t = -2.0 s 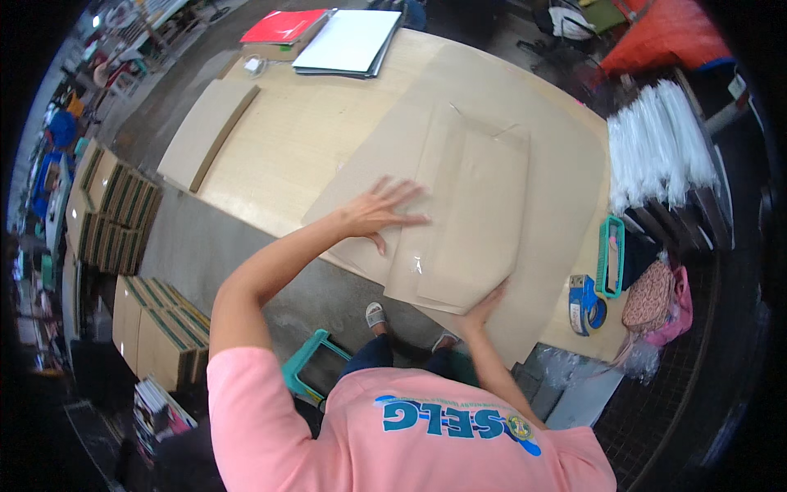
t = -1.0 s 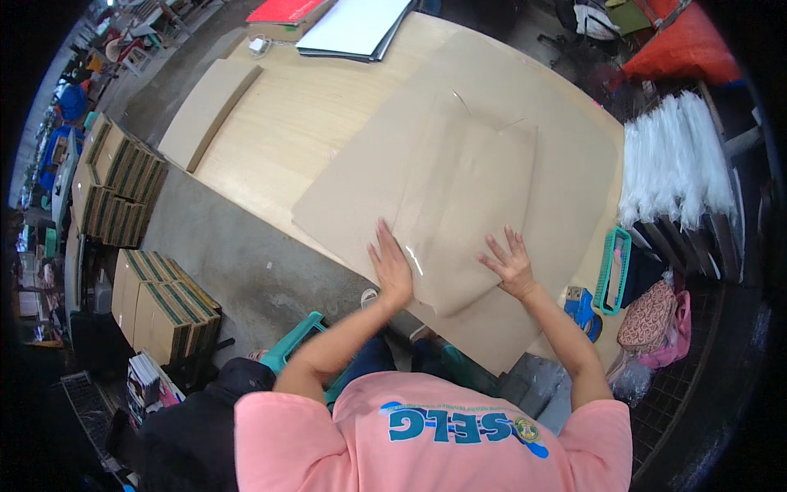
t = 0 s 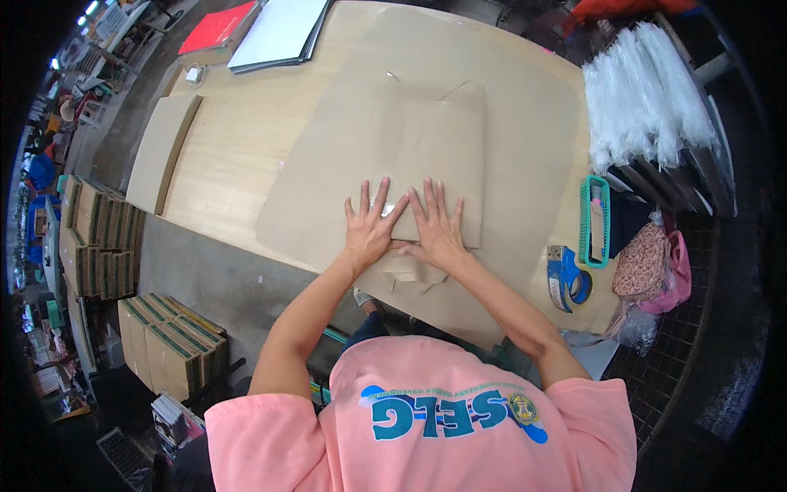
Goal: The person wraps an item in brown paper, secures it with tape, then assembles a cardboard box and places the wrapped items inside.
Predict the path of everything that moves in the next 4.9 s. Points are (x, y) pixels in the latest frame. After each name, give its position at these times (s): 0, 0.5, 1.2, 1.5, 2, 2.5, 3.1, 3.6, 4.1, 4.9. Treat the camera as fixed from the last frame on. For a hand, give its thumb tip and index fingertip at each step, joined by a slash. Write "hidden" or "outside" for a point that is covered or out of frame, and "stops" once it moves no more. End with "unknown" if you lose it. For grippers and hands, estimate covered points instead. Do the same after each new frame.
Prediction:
brown paper-wrapped flat package: (430, 172) (425, 172) (428, 171) (427, 167) (394, 186) (404, 194) (408, 203) (410, 201) (415, 204) (417, 202)
blue tape dispenser: (567, 278) (567, 278) (567, 278) (567, 278) (567, 278) (567, 278) (567, 278) (519, 261) (364, 228) (503, 282)
left hand: (409, 250)/(410, 197) (372, 242)/(393, 204) (388, 267)/(395, 243) (393, 240)/(384, 235) (330, 212)/(332, 183) (353, 257)/(343, 246) (348, 233)/(326, 220) (342, 232)/(313, 224) (341, 234)/(309, 234) (387, 212)/(347, 179)
right hand: (417, 247)/(419, 194) (413, 254)/(406, 200) (434, 290)/(450, 247) (446, 260)/(458, 232) (450, 218)/(457, 216) (411, 267)/(424, 273) (495, 289)/(523, 262) (517, 286)/(525, 240) (356, 227)/(344, 208) (492, 284)/(488, 276)

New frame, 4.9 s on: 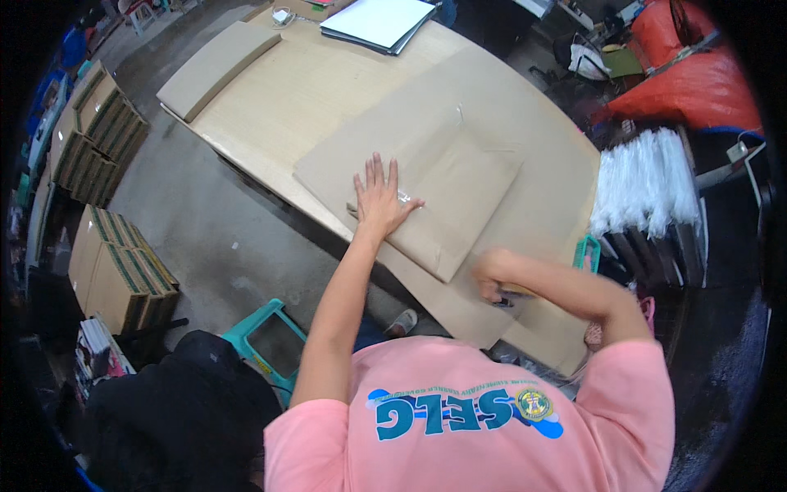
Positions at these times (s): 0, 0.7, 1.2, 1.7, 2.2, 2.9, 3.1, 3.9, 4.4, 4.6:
brown paper-wrapped flat package: (449, 203) (429, 190) (505, 158) (277, 99) (215, 72) (221, 80) (218, 93) (287, 134) (394, 181) (408, 197)
brown paper-wrapped flat package: (218, 68) (218, 68) (218, 68) (218, 68) (199, 94) (178, 132) (183, 142) (218, 204) (350, 177) (364, 185)
blue tape dispenser: (504, 293) (530, 265) stops
left hand: (420, 204)/(395, 162) (349, 158)/(356, 152) (434, 119)/(416, 98) (213, 101)/(204, 87) (156, 88)/(154, 88) (177, 72)/(185, 84) (173, 91)/(182, 99) (224, 122)/(234, 118) (315, 183)/(328, 153) (288, 141)/(302, 115)
right hand: (496, 291)/(492, 284) (462, 250)/(480, 237) (519, 207)/(539, 186) (329, 77)/(321, 80) (234, 55)/(251, 60) (222, 81)/(239, 87) (212, 87)/(227, 93) (284, 154)/(308, 168) (424, 220)/(448, 242) (431, 226)/(465, 242)

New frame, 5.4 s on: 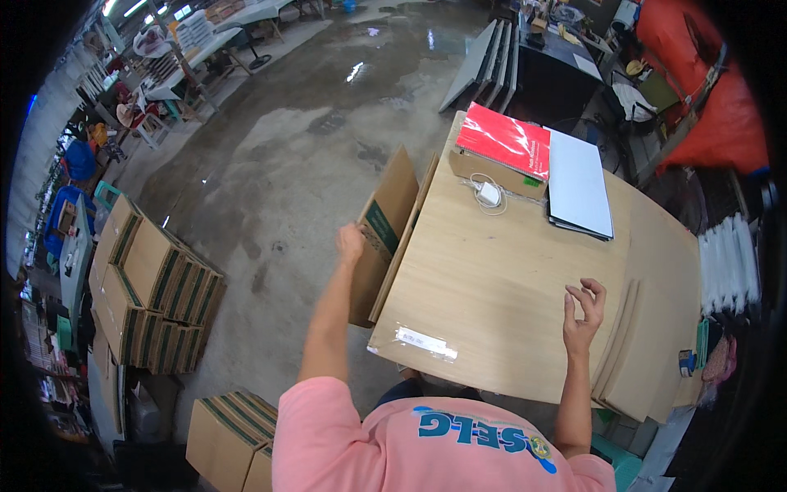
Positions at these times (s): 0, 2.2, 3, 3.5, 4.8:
brown paper-wrapped flat package: (642, 351) (642, 351) (642, 351) (631, 351) (669, 407)
brown paper-wrapped flat package: (614, 347) (614, 347) (614, 347) (610, 407) hidden
cardboard box with green stripe: (384, 231) (708, 406) hidden hidden hidden
large brown paper sheet: (664, 277) (664, 277) (664, 277) (664, 277) (678, 324)
left hand: (362, 226)/(356, 230) (361, 444)/(369, 404) unknown

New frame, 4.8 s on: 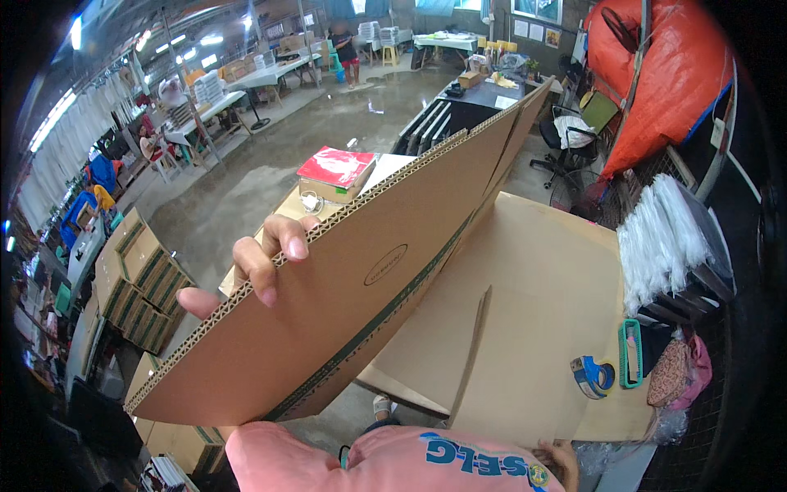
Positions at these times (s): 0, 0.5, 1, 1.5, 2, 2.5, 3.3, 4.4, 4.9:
cardboard box with green stripe: (369, 283) (325, 337) (267, 327) (297, 304) (343, 260) (349, 264) (328, 235) (364, 247) (369, 251)
large brown paper sheet: (541, 314) (338, 233) stops
left hand: (182, 292)/(267, 305) (169, 347)/(241, 365) (163, 318)/(236, 319) (132, 320)/(200, 315) (233, 218)/(227, 237) (395, 225)/(362, 245) (453, 171)/(466, 130) (400, 186)/(438, 175) (378, 205)/(410, 184)
right hand: (541, 445)/(544, 437) (478, 329)/(495, 281) (373, 338)/(385, 224) (415, 303)/(469, 256) (544, 110)/(554, 122) (554, 107)/(547, 92) (324, 360)/(301, 304) (315, 411)/(302, 371) (410, 229)/(436, 188)

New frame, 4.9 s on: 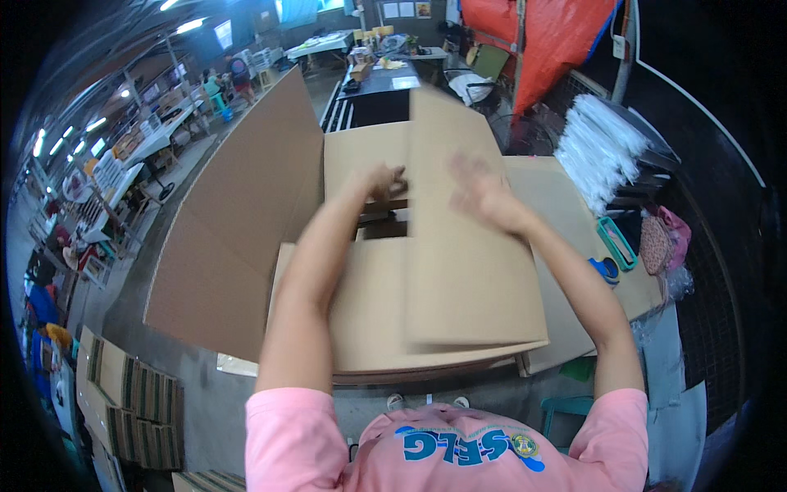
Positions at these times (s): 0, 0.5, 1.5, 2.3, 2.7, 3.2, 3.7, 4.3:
cardboard box with green stripe: (400, 246) (378, 232) (386, 280) (376, 284) (379, 276) (388, 269) (388, 271) (363, 293)
left hand: (383, 203)/(403, 175) (251, 116)/(288, 100) (292, 320)/(261, 288) (358, 248)/(346, 219) (306, 180)/(291, 173) (316, 192)/(302, 186) (305, 205)/(279, 193) (269, 213)/(262, 194)
right hand: (453, 203)/(454, 162) (471, 230)/(469, 193) (484, 229)/(480, 179) (470, 360)/(446, 308) (457, 372)/(457, 326) (481, 334)/(477, 310) (487, 338)/(481, 318) (591, 295)/(598, 277)

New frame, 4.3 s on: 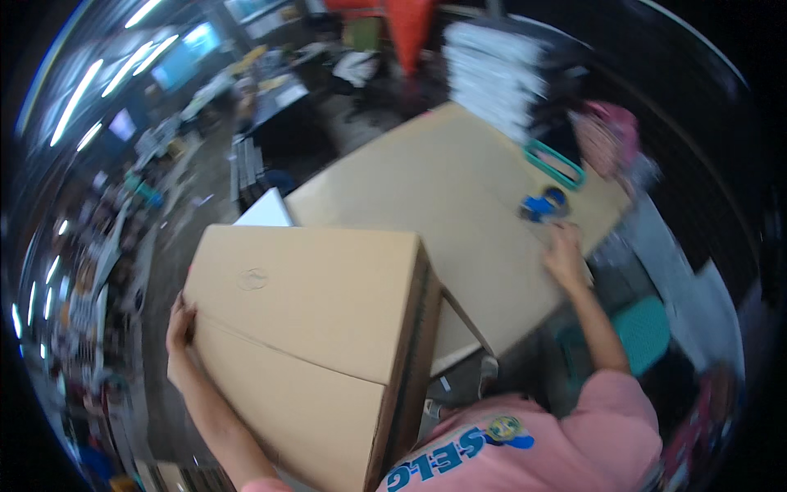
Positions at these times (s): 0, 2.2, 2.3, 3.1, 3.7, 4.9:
blue tape dispenser: (544, 205) (231, 306) (230, 305) (228, 305) (244, 307) (227, 314)
cardboard box with green stripe: (307, 338) (323, 340) (322, 338) (296, 349) (296, 349) (293, 358)
left hand: (195, 307)/(186, 289) (214, 280)/(203, 266) (215, 280)/(203, 265) (181, 261)/(197, 278) (174, 266)/(174, 265) (202, 256)/(212, 259)
right hand: (549, 247)/(551, 224) (226, 333)/(201, 288) (225, 333)/(201, 288) (231, 337)/(199, 295) (219, 329)/(216, 293) (206, 343)/(203, 303)

